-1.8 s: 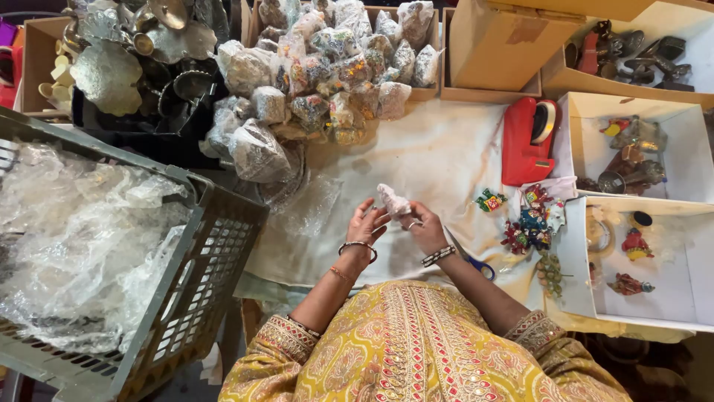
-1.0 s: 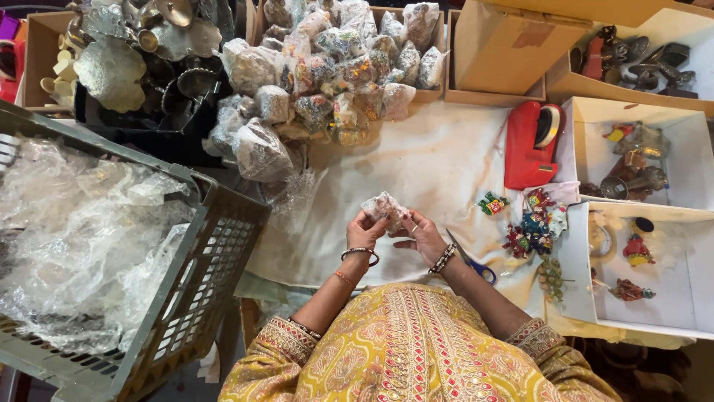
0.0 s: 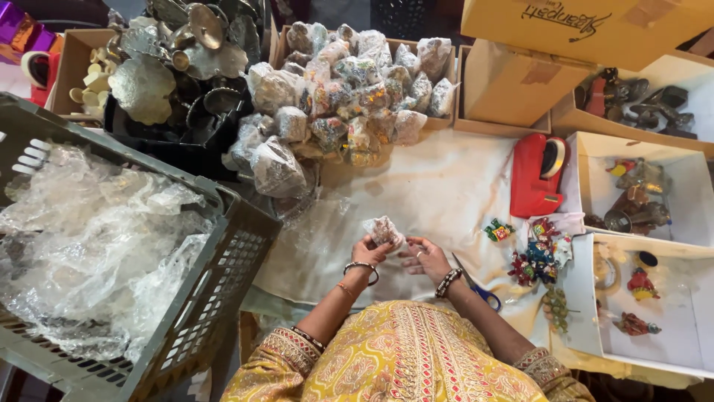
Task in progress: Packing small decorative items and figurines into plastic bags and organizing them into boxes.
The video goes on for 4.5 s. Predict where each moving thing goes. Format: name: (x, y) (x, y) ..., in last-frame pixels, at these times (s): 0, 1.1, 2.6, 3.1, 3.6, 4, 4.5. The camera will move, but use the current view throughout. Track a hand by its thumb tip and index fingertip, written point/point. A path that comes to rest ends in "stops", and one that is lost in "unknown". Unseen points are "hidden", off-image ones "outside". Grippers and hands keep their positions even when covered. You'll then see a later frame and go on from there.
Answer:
bubble-wrapped reddish figurine: (384, 232) (334, 161) stops
small clear bubble wrap sheet: (325, 224) (325, 224) (333, 217) (390, 246) (406, 243) (393, 241) (406, 249)
left hand: (390, 243)/(386, 238) (367, 230)/(367, 221) (340, 239)/(332, 222) (389, 263)/(401, 260) (392, 270)/(396, 253) (398, 286)/(401, 261) (396, 280)/(401, 258)
right hand: (411, 244)/(406, 241) (415, 251)/(412, 253) (415, 251)/(413, 252) (416, 244)/(412, 251) (429, 239)/(427, 237) (401, 252)/(396, 239) (426, 252)/(427, 234)

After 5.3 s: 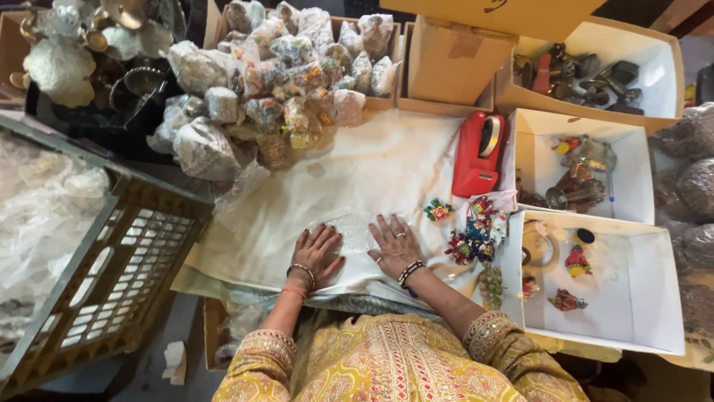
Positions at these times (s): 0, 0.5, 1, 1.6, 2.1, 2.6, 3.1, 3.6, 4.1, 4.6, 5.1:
small clear bubble wrap sheet: (351, 238) (354, 240) (361, 224) (351, 220) (349, 226) (354, 224) (351, 232) (360, 228) (352, 223) (353, 224) (359, 220)
left hand: (341, 260)/(338, 235) (338, 256)/(338, 233) (337, 230)/(338, 226) (336, 228)/(343, 228) (332, 216)/(344, 216) (352, 253)/(362, 241) (337, 240)/(339, 232) (349, 218)/(346, 203) (323, 205)/(324, 202) (321, 206)/(326, 200) (341, 234)/(343, 213)
right hand: (371, 253)/(372, 224) (370, 252)/(372, 224) (373, 246)/(382, 221) (346, 244)/(349, 223) (347, 253)/(354, 230) (361, 237)/(361, 224) (361, 253)/(365, 237) (361, 255)/(365, 236) (349, 258)/(359, 236) (374, 234)/(368, 238) (357, 234)/(357, 221)

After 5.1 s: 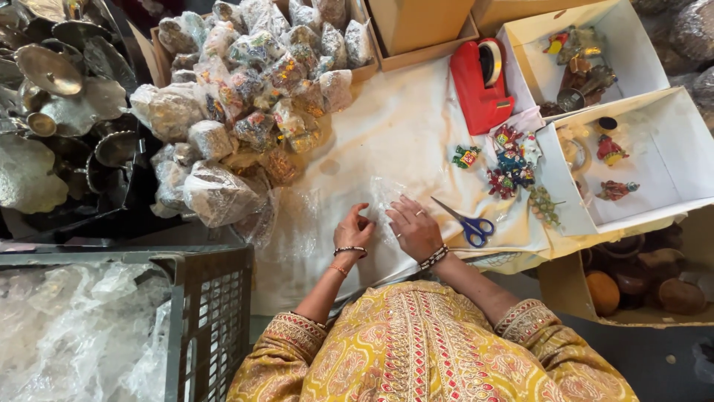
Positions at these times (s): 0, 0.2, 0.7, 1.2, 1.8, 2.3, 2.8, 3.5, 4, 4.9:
small clear bubble wrap sheet: (386, 204) (387, 210) (390, 208) (383, 207) (382, 209) (395, 215) (398, 216) (397, 217) (389, 218) (388, 221)
small red and green painted figurine: (501, 182) (501, 182) (501, 182) (501, 182) (501, 182) (501, 182) (499, 181) (476, 180) (404, 219) (394, 209)
left hand: (372, 224)/(365, 203) (374, 221)/(369, 209) (385, 202)/(380, 200) (372, 197)/(368, 186) (373, 228)/(374, 201) (396, 244)/(395, 211) (394, 245)/(401, 216) (394, 245)/(400, 215) (392, 246)/(382, 200) (394, 249)/(373, 196)
right hand: (393, 219)/(390, 206) (393, 235)/(392, 208) (394, 234)/(393, 208) (393, 233)/(390, 208) (395, 233)/(393, 208) (400, 231)/(402, 202) (490, 190)/(500, 175) (488, 182)/(483, 176) (402, 230)/(404, 213) (398, 218)/(400, 208)

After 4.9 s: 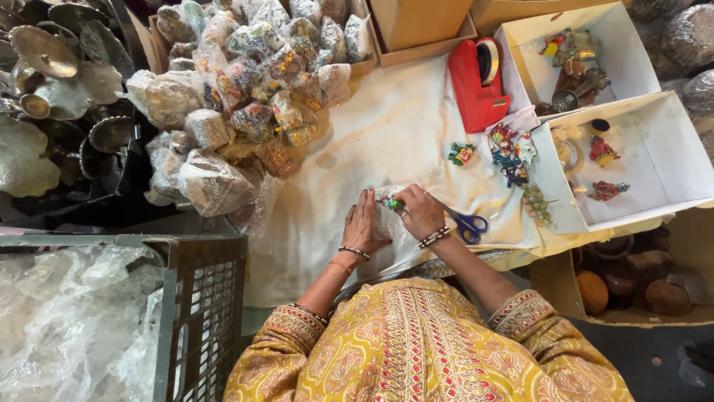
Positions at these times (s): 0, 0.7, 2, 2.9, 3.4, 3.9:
small clear bubble wrap sheet: (385, 216) (381, 212) (395, 211) (393, 211) (407, 205) (400, 208)
left hand: (390, 244)/(370, 190) (358, 205)/(366, 185) (393, 223)/(395, 211) (388, 214)/(391, 200) (389, 213)/(396, 207) (391, 216)/(396, 212)
right hand: (395, 213)/(397, 202) (397, 231)/(395, 223) (423, 246)/(409, 230) (395, 207)/(401, 205) (421, 204)/(429, 203) (410, 203)/(414, 200)

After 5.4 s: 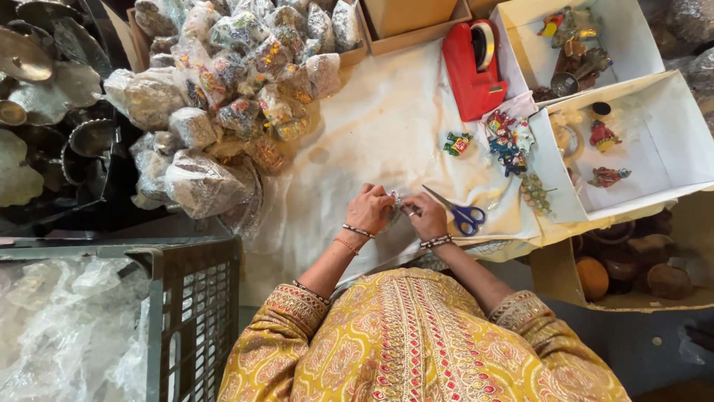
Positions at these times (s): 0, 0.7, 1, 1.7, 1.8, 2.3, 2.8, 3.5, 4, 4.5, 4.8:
small clear bubble wrap sheet: (396, 204) (391, 208) (379, 211) (383, 209) (379, 212) (390, 205) (384, 208) (383, 201) (387, 199) stops
small red and green painted figurine: (396, 204) (391, 208) (381, 207) (382, 208) (381, 209) (391, 205) (383, 207) (383, 201) (387, 199) stops
left hand: (386, 207)/(393, 204) (380, 211)/(383, 206) (359, 215)/(347, 195) (370, 211)/(362, 196) (376, 225)/(353, 203) (387, 194)/(382, 197) (368, 224)/(370, 221) (382, 211)/(376, 211) (387, 211)/(384, 203) (385, 211)/(385, 204) (391, 210)/(389, 200)

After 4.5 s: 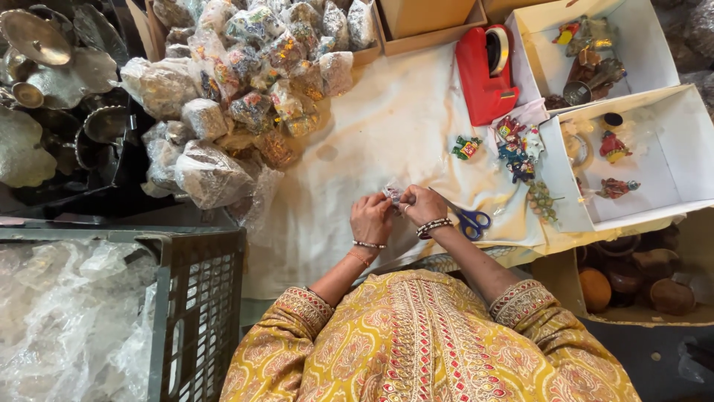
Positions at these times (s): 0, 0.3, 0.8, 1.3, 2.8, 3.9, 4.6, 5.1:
small clear bubble wrap sheet: (393, 197) (393, 194) (395, 195) (394, 200) (395, 198) (394, 177) (389, 172) (394, 175)
small red and green painted figurine: (393, 197) (393, 195) (395, 196) (394, 201) (395, 198) (394, 177) (389, 173) (394, 176)
left hand: (389, 210)/(390, 203) (396, 209)/(395, 199) (393, 208)/(395, 200) (393, 210)/(389, 180) (393, 210)/(393, 198) (394, 191)/(395, 183) stops
right hand: (400, 206)/(405, 202) (399, 204)/(404, 200) (405, 188)/(410, 185) (396, 198)/(396, 197) (420, 203)/(420, 200) (404, 189)/(406, 174) (449, 189)/(444, 185) (507, 105)/(505, 103)

